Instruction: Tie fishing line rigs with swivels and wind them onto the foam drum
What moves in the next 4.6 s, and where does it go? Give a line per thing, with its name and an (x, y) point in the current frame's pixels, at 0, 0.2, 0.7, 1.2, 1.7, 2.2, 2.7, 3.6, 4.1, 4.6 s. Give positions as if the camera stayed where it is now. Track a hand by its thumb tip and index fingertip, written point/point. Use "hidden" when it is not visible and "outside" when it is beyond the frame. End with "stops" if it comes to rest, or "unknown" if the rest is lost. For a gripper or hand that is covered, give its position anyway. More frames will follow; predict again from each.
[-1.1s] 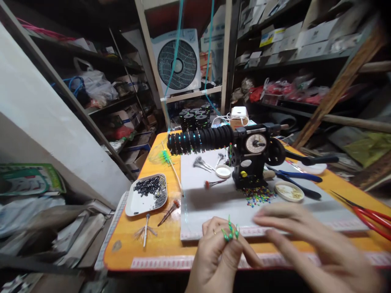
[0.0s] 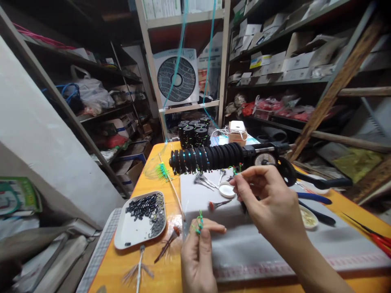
bunch of green fishing line rigs with swivels: (200, 224) (200, 223) (200, 224) (203, 225) (216, 232) (187, 222) (192, 224) (192, 229) (192, 228) (202, 231)
left hand: (206, 227)/(223, 232) (206, 227)/(223, 233) (208, 227)/(224, 234) (209, 228)/(227, 235) (223, 231)/(234, 225) (193, 224)/(206, 212) (197, 224)/(217, 224) (199, 225)/(214, 216) (199, 225)/(216, 222) (208, 229)/(216, 218)
right hand: (236, 179)/(243, 179) (233, 176)/(240, 179) (235, 178)/(242, 181) (233, 189)/(236, 189) (219, 224)/(216, 229) (221, 198)/(220, 198) (229, 189)/(234, 192) (219, 174)/(227, 176) (221, 179)/(227, 182) (210, 232)/(201, 228)

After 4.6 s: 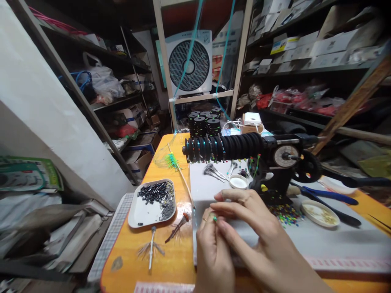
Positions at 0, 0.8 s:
left hand: (220, 217)/(228, 207) (215, 214)/(219, 206)
right hand: (224, 219)/(215, 215) (228, 166)/(238, 172)

